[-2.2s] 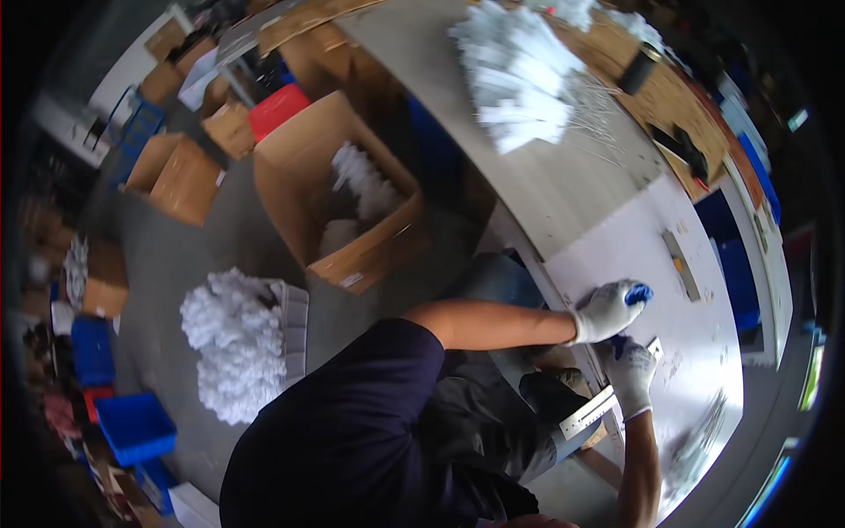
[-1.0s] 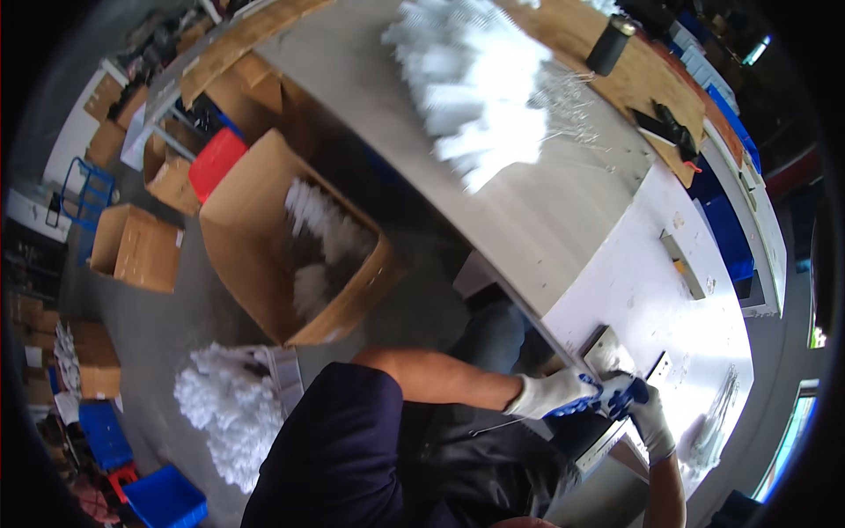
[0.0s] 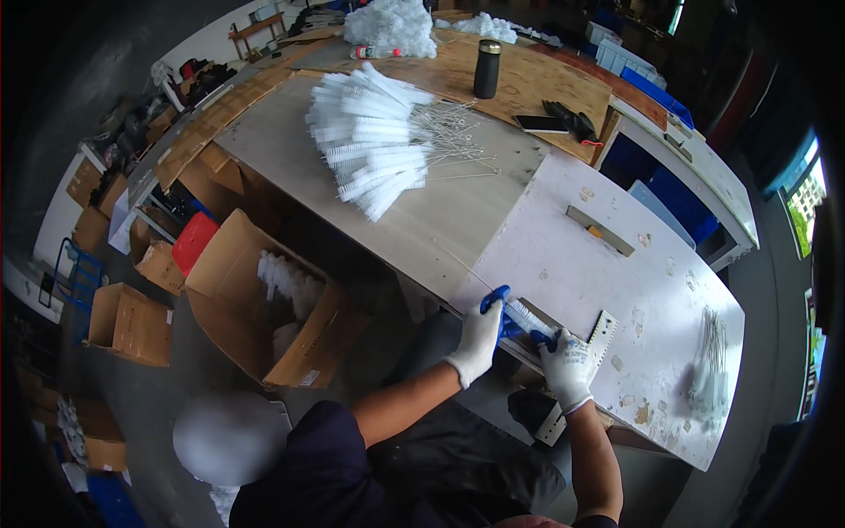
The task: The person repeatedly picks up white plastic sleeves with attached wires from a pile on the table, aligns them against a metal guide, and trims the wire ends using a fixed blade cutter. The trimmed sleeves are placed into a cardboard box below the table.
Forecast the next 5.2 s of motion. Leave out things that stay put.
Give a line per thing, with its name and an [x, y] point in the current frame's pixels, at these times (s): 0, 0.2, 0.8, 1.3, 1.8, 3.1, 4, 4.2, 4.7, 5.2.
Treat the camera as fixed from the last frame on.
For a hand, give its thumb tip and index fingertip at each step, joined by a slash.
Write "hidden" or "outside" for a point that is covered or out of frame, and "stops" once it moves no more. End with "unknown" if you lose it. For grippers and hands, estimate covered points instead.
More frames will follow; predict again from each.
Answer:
white bristle brush with wire handle: [518, 313] [529, 311] [574, 311] [550, 296] [564, 297] [565, 293] [604, 303] [675, 434] [630, 504] [691, 399]
white bristle brush with wire handle: hidden hidden hidden hidden hidden [367, 154] [407, 235] [396, 243] stops
left hand: [500, 300]/[508, 291] [517, 274]/[522, 261] [588, 290]/[595, 292] [492, 227]/[493, 208] [431, 187]/[439, 170] [369, 161]/[367, 148] [456, 231]/[466, 221] [445, 236]/[456, 226] [452, 238]/[461, 230] [451, 235]/[456, 225]
right hand: [541, 346]/[557, 341] [541, 345]/[556, 342] [536, 352]/[552, 352] [539, 335]/[555, 334] [549, 335]/[562, 334] [552, 334]/[564, 335] [589, 337]/[588, 333] [651, 452]/[649, 443] [600, 517]/[602, 508] [672, 429]/[678, 425]

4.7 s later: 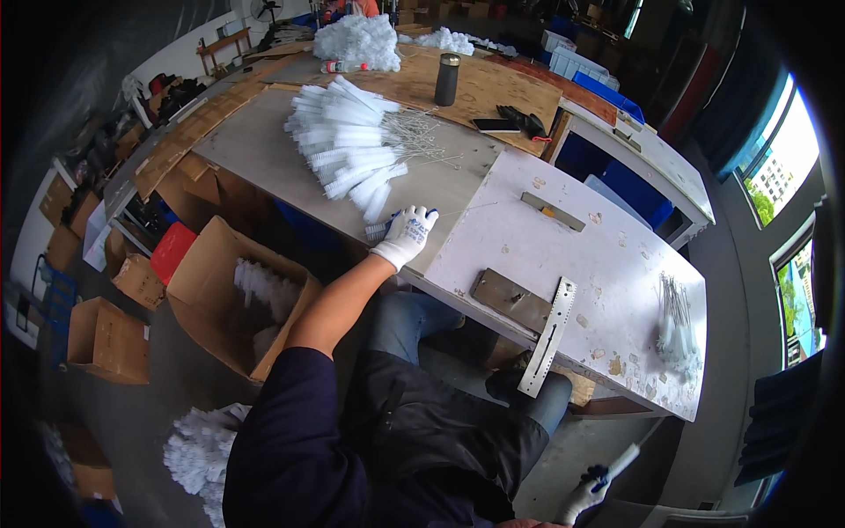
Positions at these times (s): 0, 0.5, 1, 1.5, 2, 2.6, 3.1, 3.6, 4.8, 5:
white bristle brush with wire handle: [626, 458] [663, 349] [678, 339] hidden hidden hidden hidden hidden hidden hidden
white bristle brush with wire handle: [380, 231] [376, 230] [374, 231] [462, 223] [515, 241] [528, 258] [527, 266] [531, 257] [502, 286] [528, 348]
left hand: [424, 225]/[432, 217] [423, 222]/[427, 213] [420, 225]/[424, 213] [468, 218]/[473, 212] [523, 215]/[532, 211] [540, 235]/[545, 237] [541, 241]/[543, 245] [538, 243]/[544, 247] [500, 270]/[507, 271] [521, 333]/[527, 333]
right hand: [599, 475]/[599, 466] [649, 379]/[655, 375] [675, 350]/[686, 349] [514, 304]/[518, 295] [517, 269]/[514, 274] [528, 278]/[532, 280] [525, 284]/[532, 287] [524, 318]/[521, 285] [525, 309]/[533, 311] [525, 303]/[534, 310]

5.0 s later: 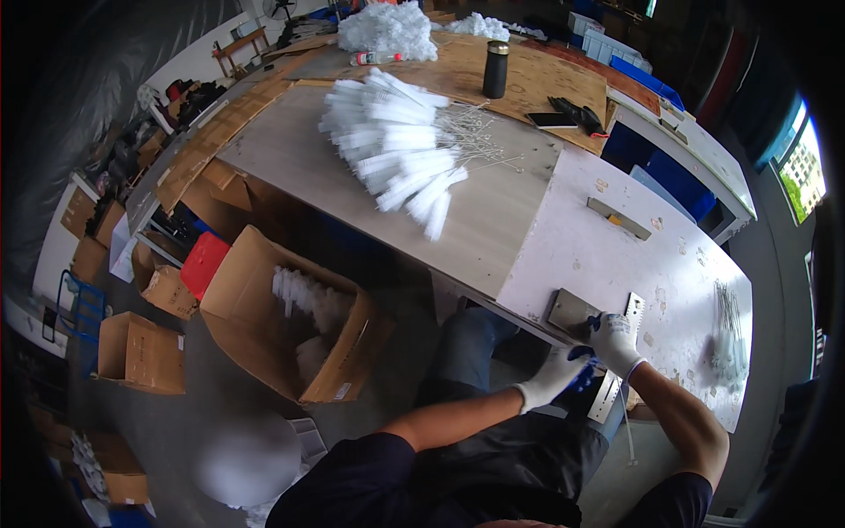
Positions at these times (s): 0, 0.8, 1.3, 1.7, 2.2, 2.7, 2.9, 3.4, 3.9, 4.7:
white bristle brush with wire handle: [594, 370] [571, 346] [556, 320] [562, 297] [601, 300] [580, 285] [595, 280] [701, 330] [735, 361] hidden
white bristle brush with wire handle: hidden hidden hidden hidden hidden hidden hidden hidden [476, 168] [601, 286]
left hand: [590, 356]/[595, 355] [576, 343]/[575, 354] [540, 341]/[551, 324] [542, 272]/[548, 263] [619, 269]/[623, 274] [491, 179]/[491, 164] [434, 173]/[429, 158] [429, 153]/[432, 140] [480, 174]/[480, 170] [611, 255]/[617, 259]
right hand: [592, 321]/[599, 327] [585, 347]/[594, 333] [582, 346]/[596, 334] [585, 327]/[599, 321] [580, 342]/[591, 333] [576, 326]/[591, 317] [587, 321]/[597, 311] [689, 352]/[696, 351] [734, 368]/[746, 373] [600, 307]/[598, 310]

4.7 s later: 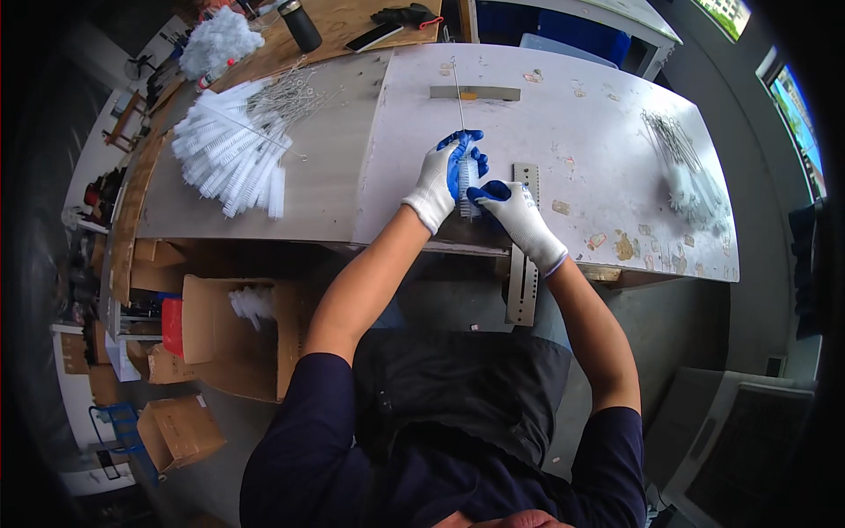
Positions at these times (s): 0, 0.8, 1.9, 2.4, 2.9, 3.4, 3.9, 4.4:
white bristle brush with wire handle: [467, 172] [467, 176] [483, 166] [495, 264] [466, 256] [447, 248] [437, 230] [443, 199]
left hand: [464, 134]/[477, 134] [470, 144]/[480, 141] [487, 153]/[498, 152] [470, 259]/[481, 259] [453, 260]/[461, 278] [424, 258]/[426, 244] [406, 265]/[412, 253] [405, 166]/[409, 152]
right hand: [474, 195]/[481, 198] [470, 187]/[479, 188] [485, 223]/[481, 209] [480, 222]/[488, 223] [478, 239]/[493, 228] [482, 249]/[496, 222] [476, 235]/[489, 218] [475, 230]/[489, 215]

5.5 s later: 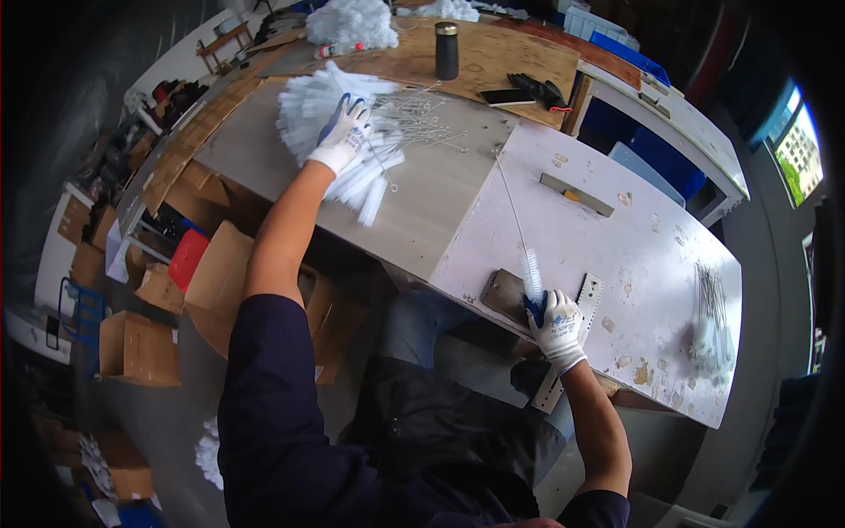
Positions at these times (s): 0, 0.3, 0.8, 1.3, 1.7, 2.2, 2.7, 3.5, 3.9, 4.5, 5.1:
white bristle brush with wire handle: [531, 268] [544, 272] [646, 290] [725, 347] hidden hidden hidden hidden hidden hidden hidden
white bristle brush with wire handle: [346, 103] [371, 95] [453, 252] [459, 251] [509, 243] [551, 249] [551, 261] [559, 258] [558, 268] [540, 357] [512, 322]
left hand: [365, 134]/[369, 126] [397, 119]/[402, 110] [472, 215]/[476, 210] [467, 214]/[476, 209] [513, 204]/[525, 201] [557, 218]/[563, 219] [561, 240]/[567, 236] [559, 249]/[567, 244] [568, 252]/[575, 247] [545, 338]/[555, 346] [513, 324]/[512, 339]
right hand: [532, 312]/[547, 298] [538, 309]/[553, 297] [627, 316]/[633, 316] [715, 357]/[729, 358] [552, 290]/[557, 294] [543, 271]/[547, 271] [546, 279]/[554, 276] [539, 307]/[542, 289] [541, 311]/[549, 305] [547, 307]/[555, 311] [541, 334]/[557, 313]

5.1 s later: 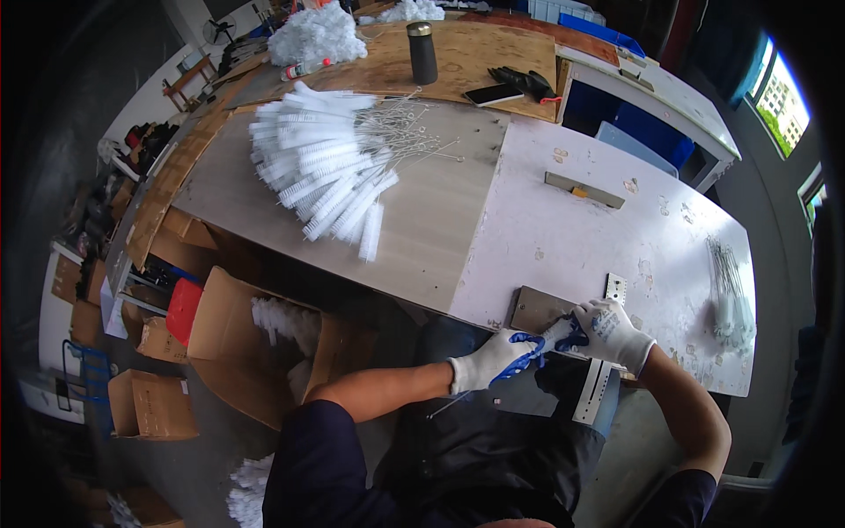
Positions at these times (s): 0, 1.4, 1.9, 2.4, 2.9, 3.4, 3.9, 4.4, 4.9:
white bristle brush with wire handle: [541, 343] [553, 291] [538, 277] [657, 283] [739, 315] hidden hidden hidden hidden
white bristle brush with wire handle: hidden hidden hidden hidden hidden hidden hidden [357, 173] [470, 253]
left hand: [540, 343]/[542, 357] [573, 248]/[582, 246] [515, 242]/[515, 230] [529, 245]/[531, 238] [524, 247]/[524, 236] [529, 253]/[522, 229] [370, 188]/[369, 176] [360, 166]/[356, 162] [481, 211]/[493, 203]
right hand: [569, 344]/[580, 319] [544, 326]/[556, 320] [542, 318]/[558, 311] [643, 318]/[652, 317] [739, 330]/[745, 336] [557, 343]/[575, 302] [549, 333]/[567, 294] [546, 331]/[565, 294] [563, 322]/[571, 302]

